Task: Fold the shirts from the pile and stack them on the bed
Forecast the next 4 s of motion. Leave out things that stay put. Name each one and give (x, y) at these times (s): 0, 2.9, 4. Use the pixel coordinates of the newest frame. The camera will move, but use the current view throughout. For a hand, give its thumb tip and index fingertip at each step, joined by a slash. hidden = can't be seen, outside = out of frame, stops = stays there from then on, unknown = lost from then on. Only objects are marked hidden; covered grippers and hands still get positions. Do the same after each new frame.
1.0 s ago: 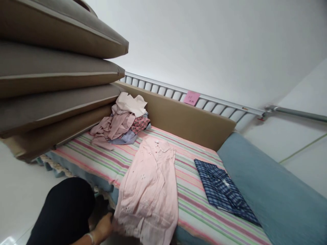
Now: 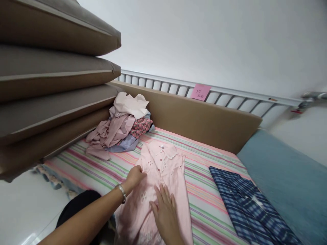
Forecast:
light pink eyelet shirt: (157, 191) (151, 226) outside
left hand: (143, 174)/(142, 174) outside outside
right hand: (152, 201)/(155, 187) outside outside

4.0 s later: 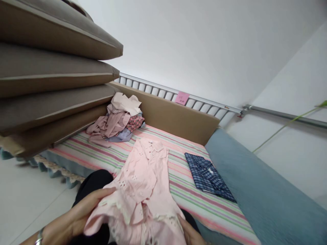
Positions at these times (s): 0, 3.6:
light pink eyelet shirt: (144, 192) (147, 172)
left hand: (116, 189)/(120, 190) (121, 181)/(117, 181)
right hand: (177, 216)/(171, 210) (166, 198)/(167, 201)

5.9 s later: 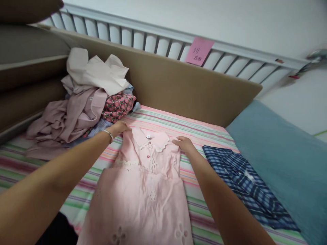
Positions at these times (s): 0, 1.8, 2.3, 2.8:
light pink eyelet shirt: (145, 194) (141, 222) (142, 235) (160, 216)
right hand: (172, 140)/(174, 141) (191, 216)/(191, 204) (180, 224)/(172, 206) outside/(215, 228)

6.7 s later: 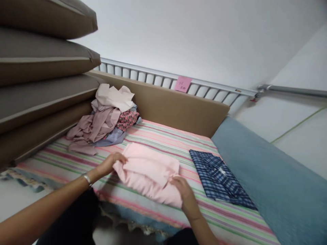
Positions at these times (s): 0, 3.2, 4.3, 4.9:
light pink eyelet shirt: (150, 173) (142, 183) (147, 183) (146, 181)
right hand: (177, 187)/(171, 183) (172, 170)/(170, 173) (176, 161)/(176, 160) (154, 188)/(150, 182)

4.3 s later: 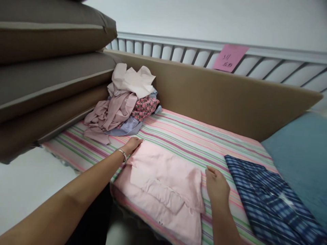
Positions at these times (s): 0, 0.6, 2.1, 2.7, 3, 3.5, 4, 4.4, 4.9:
light pink eyelet shirt: (162, 187) (161, 189) (153, 188) (151, 186) (154, 185) (154, 179) (159, 184) outside outside
left hand: (145, 140)/(141, 144) (142, 183)/(144, 182) (123, 169)/(126, 168) (124, 170)/(126, 171) (124, 170)/(125, 171) (135, 159)/(130, 164) unknown
right hand: (206, 169)/(205, 167) (172, 201)/(166, 189) (167, 162)/(171, 156) (143, 150)/(147, 143) (149, 149)/(152, 142) unknown

